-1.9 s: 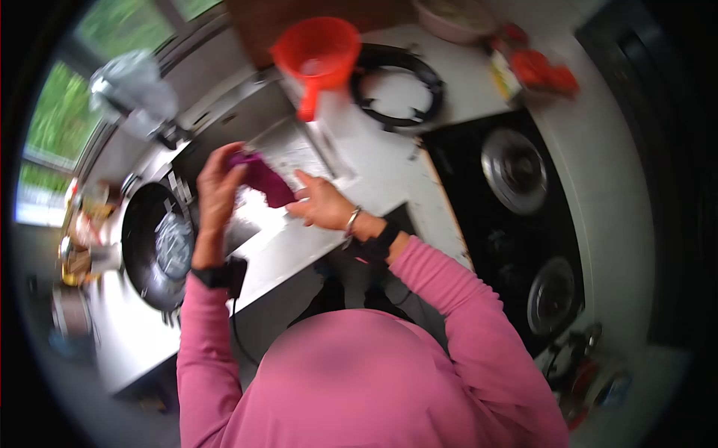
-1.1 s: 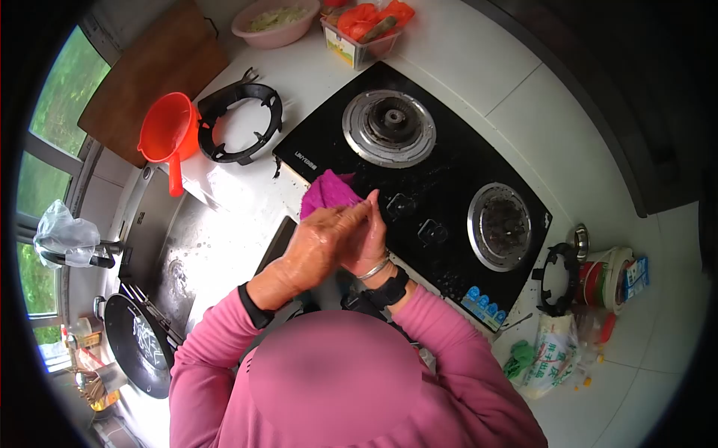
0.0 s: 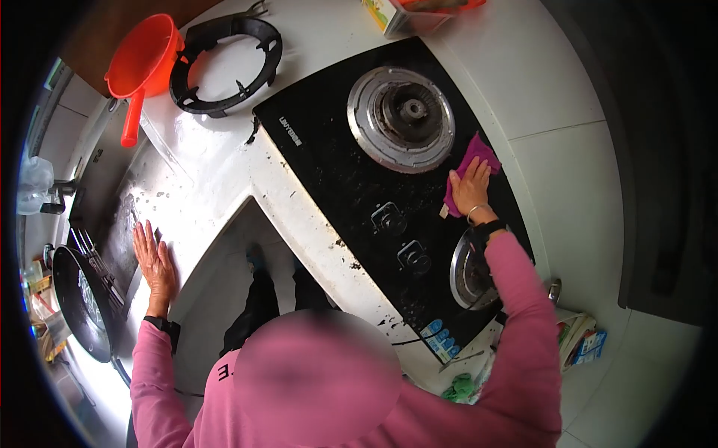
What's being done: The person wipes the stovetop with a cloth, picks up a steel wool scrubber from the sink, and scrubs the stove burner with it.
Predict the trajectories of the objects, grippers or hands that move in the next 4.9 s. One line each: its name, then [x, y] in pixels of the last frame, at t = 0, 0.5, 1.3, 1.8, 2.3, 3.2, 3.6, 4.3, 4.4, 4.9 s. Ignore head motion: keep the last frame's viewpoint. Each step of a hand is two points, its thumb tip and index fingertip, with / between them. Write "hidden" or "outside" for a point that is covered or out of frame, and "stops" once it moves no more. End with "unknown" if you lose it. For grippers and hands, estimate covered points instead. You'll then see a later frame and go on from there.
purple cloth: [472, 168] [429, 171] [339, 277] [449, 176] [421, 229] [354, 208] [461, 116] [442, 141] [427, 155] [329, 153]
right hand: [452, 170]/[478, 155] [396, 150]/[440, 154] [363, 286]/[366, 264] [426, 195]/[433, 172] [384, 243]/[405, 224] [400, 199]/[400, 176] [473, 107]/[468, 98] [422, 146]/[436, 134] [405, 157]/[420, 155] [312, 174]/[312, 165]

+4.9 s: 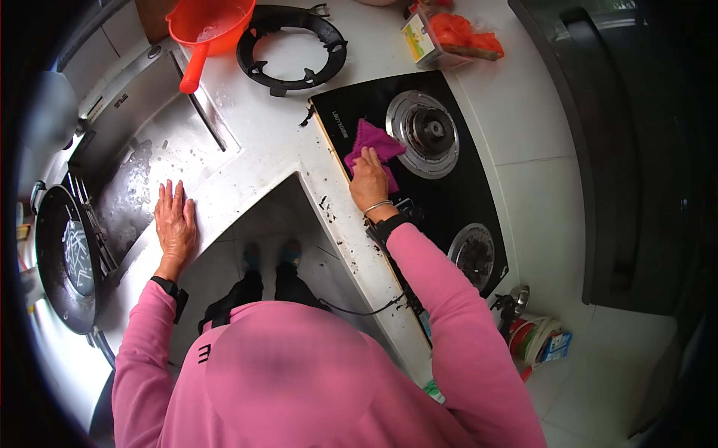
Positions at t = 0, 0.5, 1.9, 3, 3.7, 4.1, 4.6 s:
purple cloth: [374, 149] [472, 149] [403, 93] [411, 89] [378, 128] [413, 173] [452, 160]
right hand: [356, 163]/[357, 156] [499, 142]/[492, 136] [388, 104]/[394, 103] [408, 86]/[417, 80] [363, 143]/[375, 133] [415, 164]/[418, 159] [427, 161]/[438, 162]

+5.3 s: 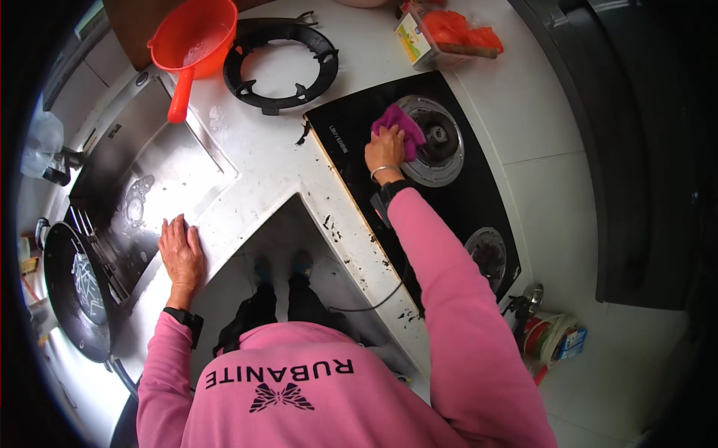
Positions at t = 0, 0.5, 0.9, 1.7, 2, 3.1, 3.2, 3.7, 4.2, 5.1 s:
purple cloth: [398, 128] [395, 122] [407, 181] [470, 168] [460, 155] [407, 155] [453, 147] [461, 166] [388, 179] [380, 93]
right hand: [372, 131]/[378, 128] [369, 131]/[390, 116] [377, 176]/[395, 178] [475, 165]/[477, 160] [453, 168]/[462, 149] [420, 132]/[420, 140] [468, 127]/[456, 131] [470, 145]/[463, 146] [367, 196]/[379, 174] [390, 75]/[396, 68]

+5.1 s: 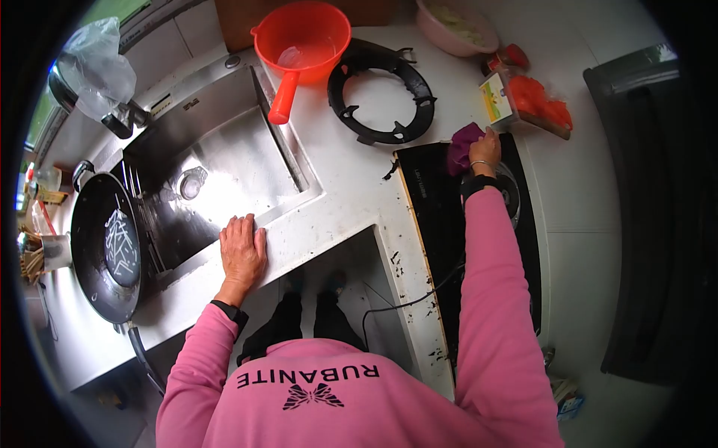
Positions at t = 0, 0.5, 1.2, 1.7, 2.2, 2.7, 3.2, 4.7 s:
purple cloth: [463, 148] [422, 214] [388, 171] [435, 329] [377, 242] [383, 259] [447, 350] [453, 292]
left hand: [259, 229]/[251, 213] [260, 230]/[250, 216] [263, 231]/[254, 217] [264, 232]/[254, 216] [240, 231]/[240, 217] [261, 234]/[254, 218] stops
right hand: [476, 134]/[481, 128] [417, 240]/[424, 216] [377, 187]/[390, 171] [419, 339]/[435, 329] [370, 264]/[371, 240] [379, 278]/[382, 265] [450, 358]/[456, 349] [450, 312]/[457, 296]

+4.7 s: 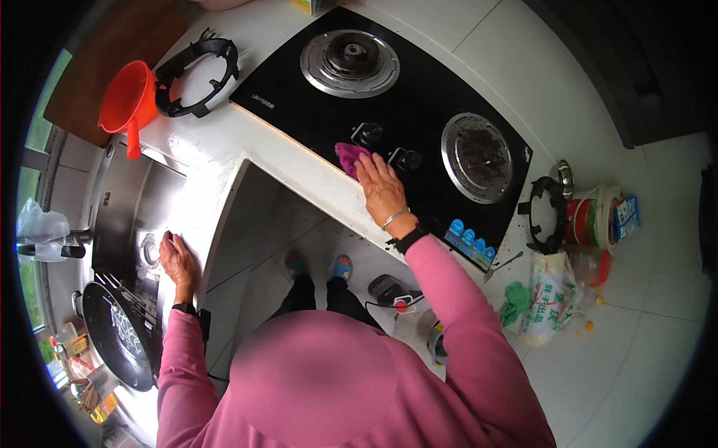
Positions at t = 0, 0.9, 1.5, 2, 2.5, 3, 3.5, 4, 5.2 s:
purple cloth: [352, 159] [452, 71] [393, 88] [432, 159] [484, 158] [463, 167] [508, 206] [505, 183] [498, 181]
right hand: [367, 180]/[360, 160] [453, 55]/[457, 52] [402, 109]/[388, 91] [443, 183]/[429, 167] [504, 165]/[497, 145] [467, 198]/[458, 170] [516, 203]/[519, 194] [497, 189]/[503, 186] [486, 180]/[504, 171]

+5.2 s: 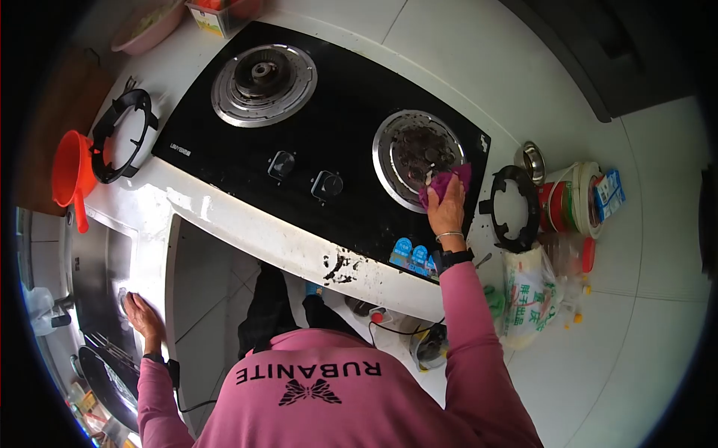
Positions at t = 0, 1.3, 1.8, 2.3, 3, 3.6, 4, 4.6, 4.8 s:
purple cloth: [447, 185] [443, 207] [446, 204] [443, 200] [440, 213] [427, 260] [420, 239] [420, 235] [429, 233]
right hand: [432, 186]/[453, 172] [431, 177]/[436, 162] [435, 178]/[437, 161] [436, 167]/[432, 158] [438, 186]/[429, 164] [431, 233]/[430, 198] [429, 207]/[430, 180] [426, 206]/[427, 180] [434, 204]/[439, 177]

